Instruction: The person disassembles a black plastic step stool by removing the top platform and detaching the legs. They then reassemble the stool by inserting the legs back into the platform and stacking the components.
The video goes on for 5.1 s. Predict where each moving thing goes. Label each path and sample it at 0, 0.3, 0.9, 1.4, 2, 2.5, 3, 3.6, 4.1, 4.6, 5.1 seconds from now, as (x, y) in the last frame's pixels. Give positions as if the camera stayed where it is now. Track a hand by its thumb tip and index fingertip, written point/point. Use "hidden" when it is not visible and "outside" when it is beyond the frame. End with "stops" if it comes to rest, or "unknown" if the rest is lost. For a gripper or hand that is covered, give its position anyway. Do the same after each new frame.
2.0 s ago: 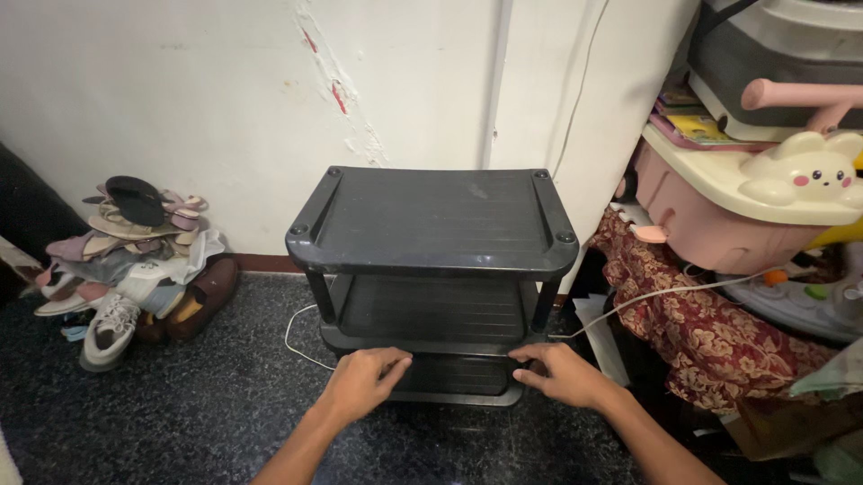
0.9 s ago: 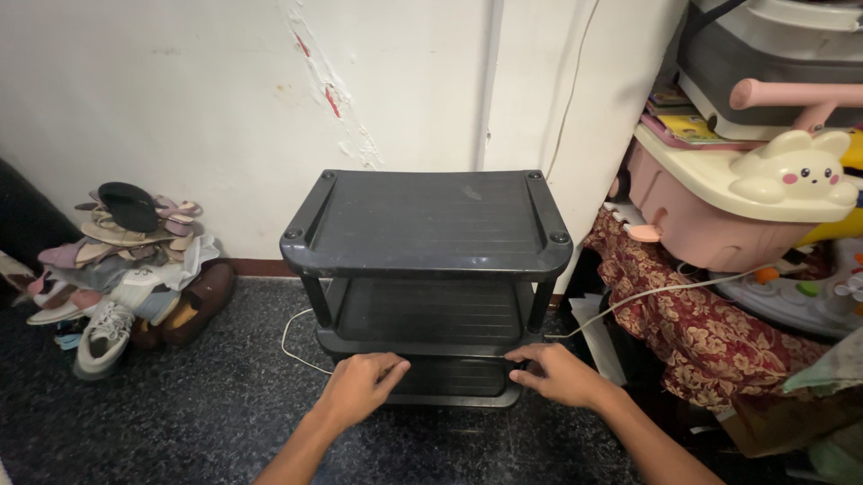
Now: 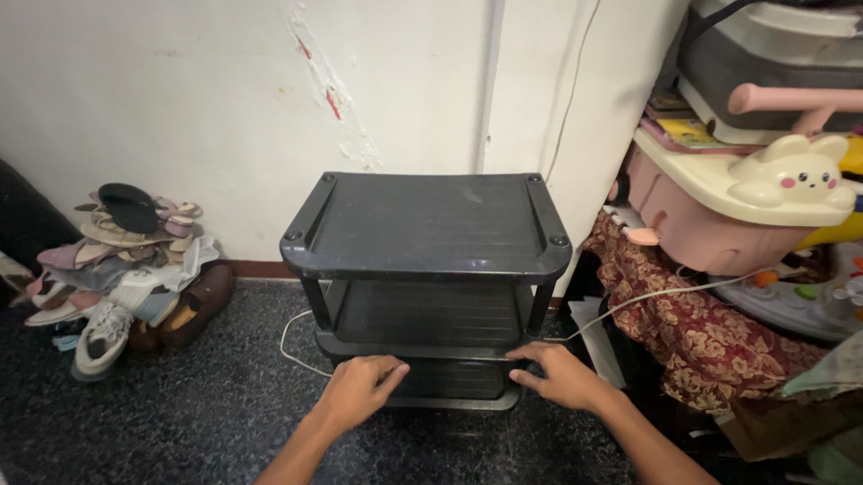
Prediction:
black plastic shelf tray: (427, 225) (427, 225) (430, 216) (433, 218) (434, 216) (434, 215) (435, 214) (439, 217) (436, 216) (443, 220) (445, 219)
left hand: (404, 370)/(400, 373) (423, 352)/(422, 340) (522, 261)/(524, 260) (531, 248)/(527, 237) (533, 244)/(532, 239) (525, 239)/(534, 240) (446, 291)/(447, 275) (317, 259)/(293, 236) (322, 250)/(294, 235) (281, 241)/(302, 232) (294, 196)/(326, 213)
right hand: (512, 377)/(506, 354) (524, 350)/(534, 335) (537, 257)/(555, 242) (542, 255)/(545, 248) (543, 254)/(545, 249) (547, 249)/(549, 238) (550, 250)/(548, 246) (555, 246)/(567, 232) (417, 304)/(419, 298) (384, 268)/(385, 253) (372, 316)/(365, 283)

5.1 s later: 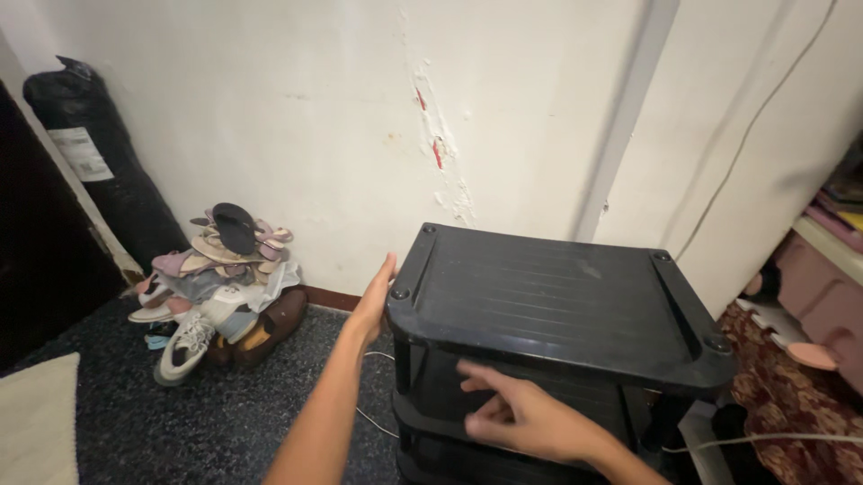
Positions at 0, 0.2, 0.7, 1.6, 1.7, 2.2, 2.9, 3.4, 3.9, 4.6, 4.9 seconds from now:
black plastic shelf tray: (550, 302) (552, 301) (547, 292) (554, 303) (551, 303) (546, 291) (546, 297) (545, 300) (544, 301) (565, 296) (583, 317)
left hand: (392, 255)/(419, 275) (402, 239)/(424, 261) (427, 243)/(428, 241) (432, 245)/(434, 232) (426, 246)/(427, 239) (529, 230)/(520, 216) (715, 265)/(674, 243) (718, 274)/(674, 246) (746, 284)/(701, 243) (733, 400)/(727, 351) (772, 447)/(767, 388)
right hand: (470, 418)/(460, 369) (486, 359)/(481, 340) (492, 226)/(506, 215) (494, 222)/(512, 234) (516, 222)/(527, 218) (706, 276)/(699, 274) (670, 288)/(670, 273) (667, 294)/(664, 280) (667, 291)/(661, 279) (704, 302)/(692, 295) (768, 384)/(732, 373)

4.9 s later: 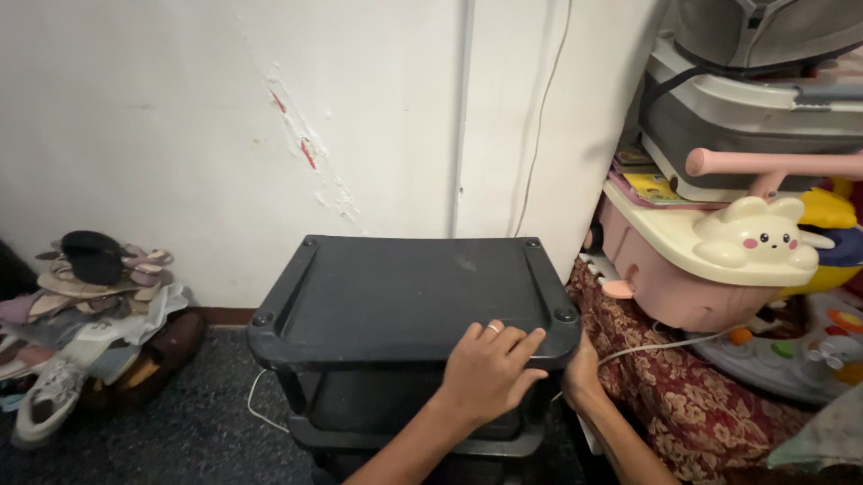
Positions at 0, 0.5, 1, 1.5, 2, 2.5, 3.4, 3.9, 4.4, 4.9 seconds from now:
left hand: (542, 377)/(538, 332) (378, 389)/(328, 318) (274, 398)/(245, 341) (285, 394)/(269, 341) (278, 381)/(268, 332) (280, 375)/(258, 339) (272, 366)/(281, 338) (267, 365)/(277, 336) (282, 290)/(281, 271) (299, 264)/(291, 257)
right hand: (576, 324)/(554, 321) (578, 345)/(554, 335) (576, 338)/(562, 325) (574, 343)/(575, 322) (577, 349)/(569, 331) (577, 339)/(571, 326) (565, 316)/(558, 306) (570, 314)/(558, 306) (578, 306)/(559, 300) (578, 309)/(560, 309)

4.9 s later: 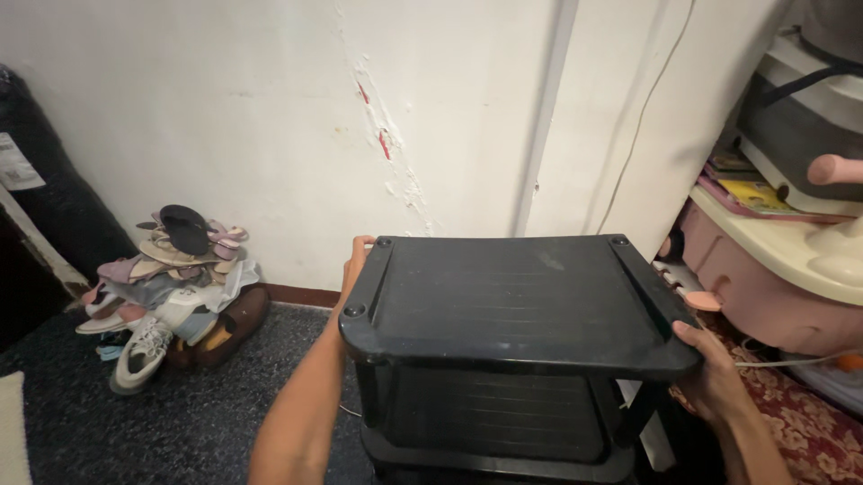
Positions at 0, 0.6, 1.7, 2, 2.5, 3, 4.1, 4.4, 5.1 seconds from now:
black plastic shelf tray: (512, 300) (520, 302) (491, 270) (477, 286) (548, 384) (525, 382) hidden hidden outside
black plastic tiered rack base: (494, 418) (494, 418) (494, 418) (494, 418) (494, 418) (494, 418) (504, 418) (480, 411) (475, 406)
left hand: (389, 253)/(380, 246) (398, 254)/(392, 252) (232, 248)/(277, 231) (396, 338)/(419, 302) (498, 422)/(484, 355) (526, 434)/(514, 382) outside/(501, 470) outside/(473, 460) outside/(460, 461)
right hand: (683, 326)/(656, 323) (685, 331)/(659, 326) (707, 324)/(675, 314) (641, 365)/(612, 374) (610, 472)/(571, 461) outside outside outside outside

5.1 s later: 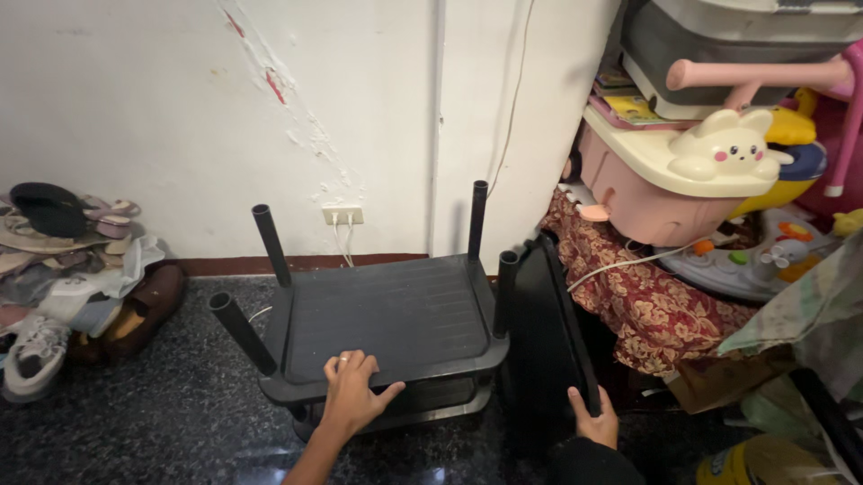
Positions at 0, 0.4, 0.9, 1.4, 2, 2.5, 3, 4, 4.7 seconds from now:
black plastic tube leg: (504, 295) (504, 295) (504, 295) (504, 295) (507, 302) (496, 299) (413, 328) hidden hidden
black plastic tube leg: (244, 334) (244, 334) (244, 334) (244, 334) (244, 334) (244, 334) (244, 334) (244, 334) (224, 320)
left hand: (400, 388)/(375, 374) (401, 383)/(377, 369) (404, 383)/(382, 364) (344, 344)/(332, 332) (397, 385)/(416, 358) (399, 390)/(414, 355) (454, 348)/(458, 343) (370, 331)/(374, 330) (258, 339)/(240, 308)
right hand: (571, 387)/(583, 385) (569, 378)/(580, 380) (573, 400)/(602, 368) (500, 322)/(528, 289) (490, 296)/(500, 312) (485, 304)/(496, 306) (445, 325)/(451, 317) (487, 413)/(497, 385) (305, 366)/(301, 350)

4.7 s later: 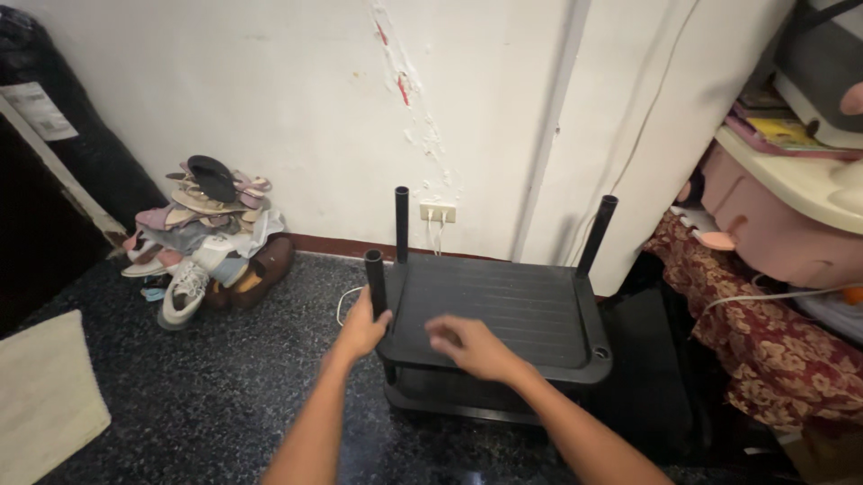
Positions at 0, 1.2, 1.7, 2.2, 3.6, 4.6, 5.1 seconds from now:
black plastic tube leg: (378, 288) (385, 287) (428, 273) (644, 368) hidden hidden hidden
black plastic tube leg: (596, 236) (596, 236) (596, 236) (596, 236) (596, 245) (611, 243) (619, 361)
left hand: (390, 314)/(379, 283) (401, 296)/(379, 293) (441, 280)/(426, 268) (445, 380)/(451, 350) (586, 258)/(575, 236) (632, 244)/(615, 222) (429, 270)/(424, 262)
right hand: (435, 344)/(430, 330) (381, 336)/(393, 320) (441, 319)/(448, 309) (640, 368)/(649, 387) (585, 287)/(605, 269) (613, 272)/(630, 261) (613, 354)/(623, 377)

